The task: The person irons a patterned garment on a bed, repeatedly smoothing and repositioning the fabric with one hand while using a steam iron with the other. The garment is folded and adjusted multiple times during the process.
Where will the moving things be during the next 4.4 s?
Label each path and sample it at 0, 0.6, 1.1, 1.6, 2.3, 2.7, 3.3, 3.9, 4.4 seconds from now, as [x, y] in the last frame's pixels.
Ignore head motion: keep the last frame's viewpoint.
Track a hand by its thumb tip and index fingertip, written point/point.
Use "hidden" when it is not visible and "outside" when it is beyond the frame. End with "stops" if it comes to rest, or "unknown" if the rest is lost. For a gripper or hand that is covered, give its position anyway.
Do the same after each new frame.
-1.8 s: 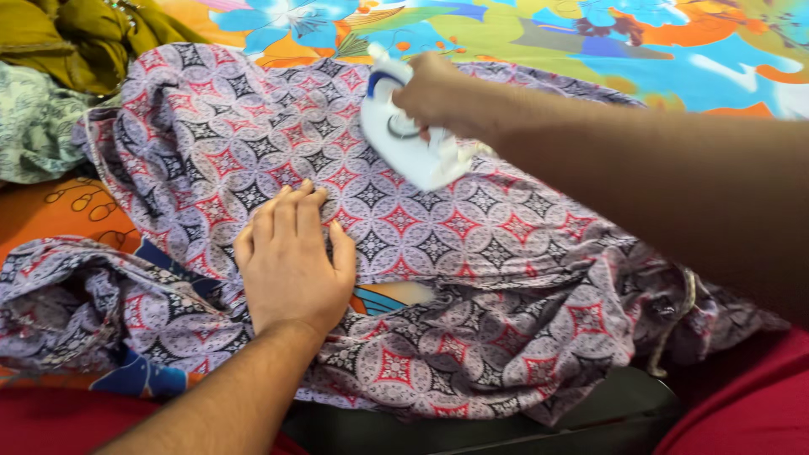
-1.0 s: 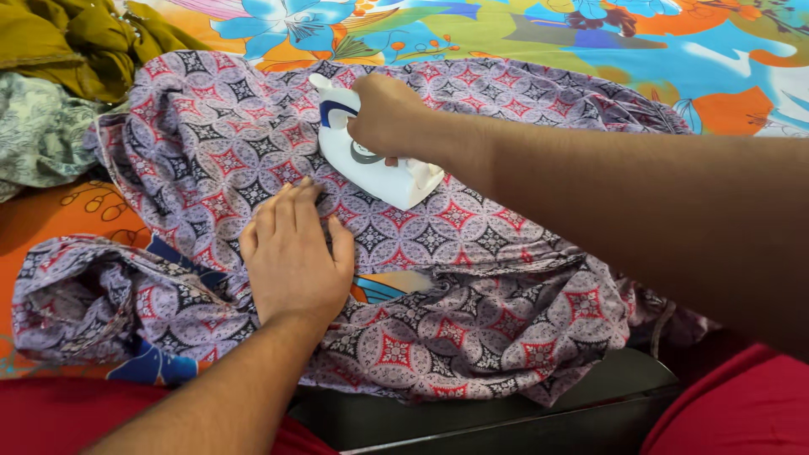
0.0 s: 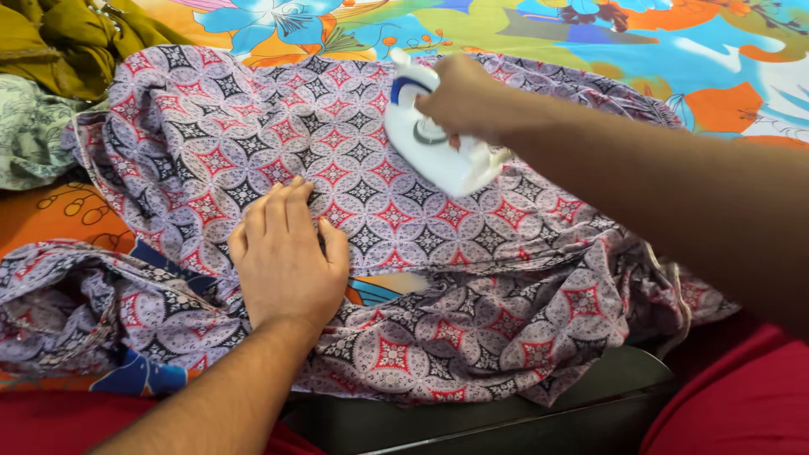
white and blue steam iron: [436, 133] [450, 151] [422, 214] [484, 132] [459, 120] [439, 123] [446, 154] [442, 107] [439, 120]
right hand: [413, 104]/[418, 106] [436, 125]/[443, 117] [405, 189]/[419, 171] [464, 104]/[481, 105] [436, 96]/[453, 95] [425, 102]/[431, 95] [430, 131]/[442, 125] [422, 72]/[438, 85] [421, 90]/[439, 89]

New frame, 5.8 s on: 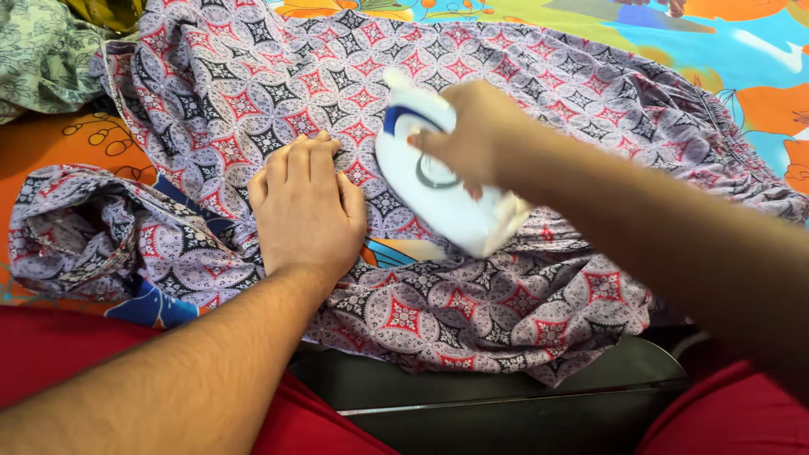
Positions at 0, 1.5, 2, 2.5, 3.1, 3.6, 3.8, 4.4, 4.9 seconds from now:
white and blue steam iron: [441, 172] [446, 207] [445, 122] [453, 145] [472, 155] [466, 95] [458, 54] [445, 88] [452, 32]
right hand: [421, 142]/[434, 143] [434, 192]/[442, 172] [412, 95]/[425, 98] [441, 115]/[455, 109] [464, 128]/[469, 120] [455, 65]/[468, 64] [459, 33]/[464, 36] [439, 77]/[444, 75] [458, 16]/[459, 20]

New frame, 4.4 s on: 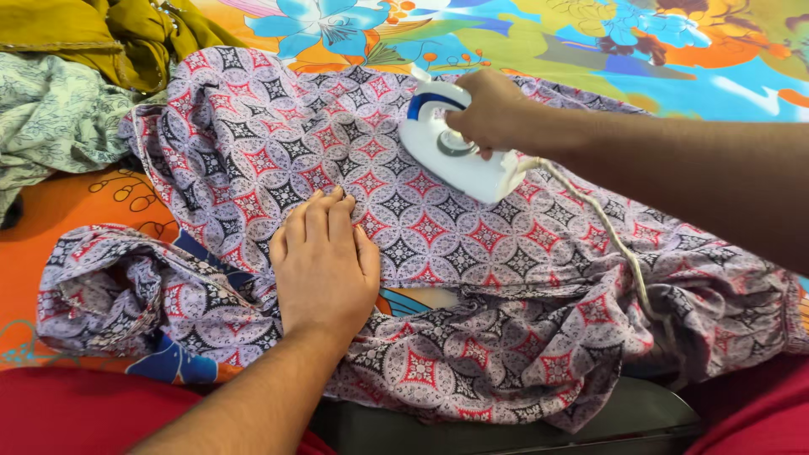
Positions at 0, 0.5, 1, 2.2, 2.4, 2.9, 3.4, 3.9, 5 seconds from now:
white and blue steam iron: [455, 143] [460, 85] [570, 185] [692, 152] [701, 157] [785, 160] [756, 146] [785, 129] [785, 129]
lilac diamond-patterned garment: [412, 240] [412, 240] [412, 240] [412, 240] [412, 240] [485, 214] [490, 208] [471, 207] [480, 196]
left hand: [360, 232]/[348, 201] [365, 230]/[354, 199] [370, 228]/[359, 194] [399, 238]/[404, 193] [425, 273]/[417, 199] [433, 260]/[439, 201] [430, 219]/[441, 163] [416, 205]/[400, 157] [436, 220]/[429, 165]
right hand: [448, 124]/[452, 121] [464, 65]/[465, 68] [550, 157]/[559, 153] [680, 133]/[705, 131] [696, 134]/[709, 137] [763, 129]/[786, 156] [734, 117]/[759, 130] [526, 107]/[536, 89] [433, 65]/[436, 67]

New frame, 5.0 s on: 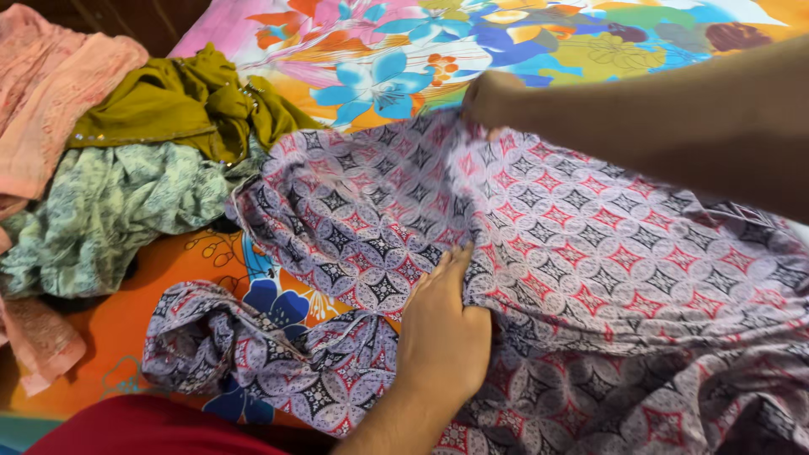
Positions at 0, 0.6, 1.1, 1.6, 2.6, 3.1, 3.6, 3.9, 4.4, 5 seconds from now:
lilac diamond-patterned garment: [518, 259] [616, 254] [577, 285] [552, 292] [512, 270] [520, 298] [516, 268] [519, 249] [520, 248] [509, 271]
left hand: [470, 302]/[461, 242] [808, 361]/[771, 259] [720, 437]/[722, 381] [495, 281]/[470, 240] [290, 244]/[276, 221] [330, 206]/[326, 186] [396, 200]/[374, 188] [370, 135]/[358, 126] [379, 161]/[365, 160] [317, 243]/[299, 250]
right hand: [466, 119]/[470, 120] [714, 67]/[712, 67] [622, 202]/[622, 169] [628, 221]/[650, 201] [545, 324]/[520, 302] [530, 226]/[519, 225] [603, 165]/[614, 141] [616, 106]/[621, 113] [558, 144]/[564, 141] [570, 260]/[596, 245]

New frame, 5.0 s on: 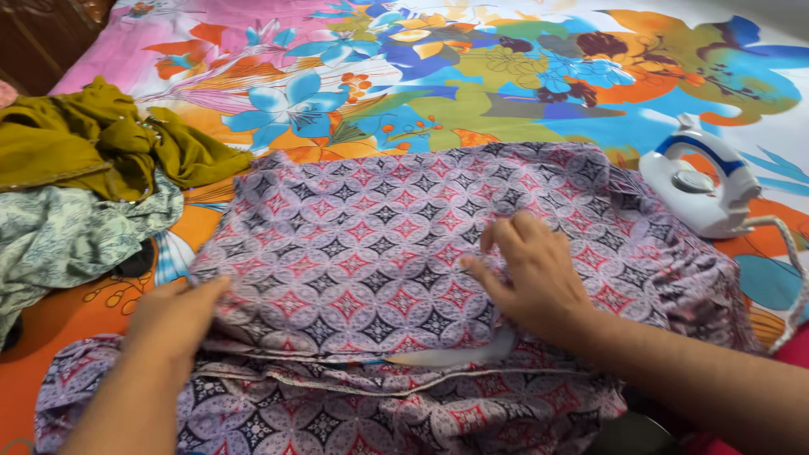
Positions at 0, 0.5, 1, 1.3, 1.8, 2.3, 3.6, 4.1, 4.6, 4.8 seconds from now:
white and blue steam iron: [695, 181] [695, 181] [695, 181] [695, 181] [674, 159] [688, 179] [588, 212] [591, 161] [559, 291] [544, 262]
lilac diamond-patterned garment: [417, 284] [411, 296] [411, 307] [441, 286] stops
left hand: [224, 278]/[205, 287] [165, 337]/[146, 340] [273, 304]/[220, 274] [324, 260]/[272, 240] [532, 244]/[507, 191] [560, 276]/[535, 219] [471, 288]/[446, 239] [472, 287]/[447, 238] [467, 291]/[450, 245] [463, 292]/[445, 247]
right hand: [469, 268]/[490, 251] [499, 284]/[506, 275] [520, 264]/[542, 223] [551, 241]/[572, 219] [652, 188]/[681, 149] [687, 153]/[697, 170] [586, 193]/[621, 191] [587, 139]/[619, 137] [568, 292]/[593, 282] [546, 254]/[570, 243]

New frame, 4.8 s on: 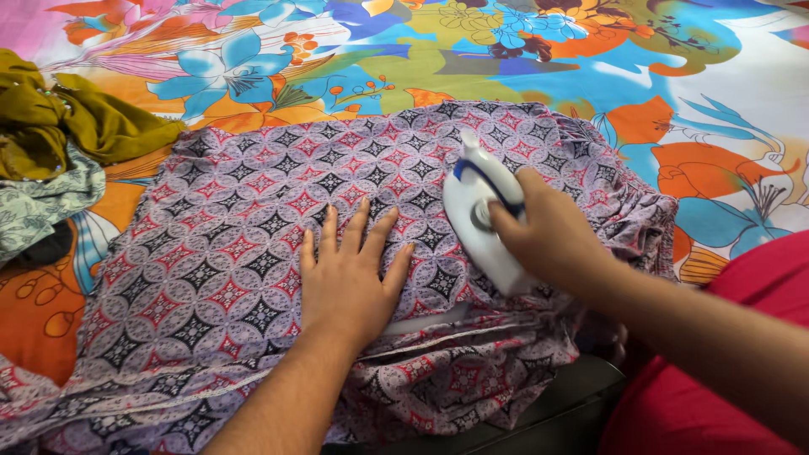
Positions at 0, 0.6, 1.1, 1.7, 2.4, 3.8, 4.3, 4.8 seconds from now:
white and blue steam iron: [488, 217] [495, 249] [441, 158] [440, 262] [431, 252] [384, 191] [395, 297] [350, 252]
left hand: [410, 253]/[390, 209] [389, 250]/[364, 209] [378, 252]/[356, 212] [361, 258]/[335, 218] [344, 260]/[332, 219] [345, 262]/[333, 221] [323, 272]/[312, 235] [318, 279]/[293, 235]
right hand: [490, 210]/[513, 199] [493, 239]/[515, 229] [440, 142]/[451, 133] [450, 257]/[465, 241] [438, 246]/[459, 232] [375, 162]/[362, 123] [398, 282]/[374, 222] [334, 222]/[315, 164]

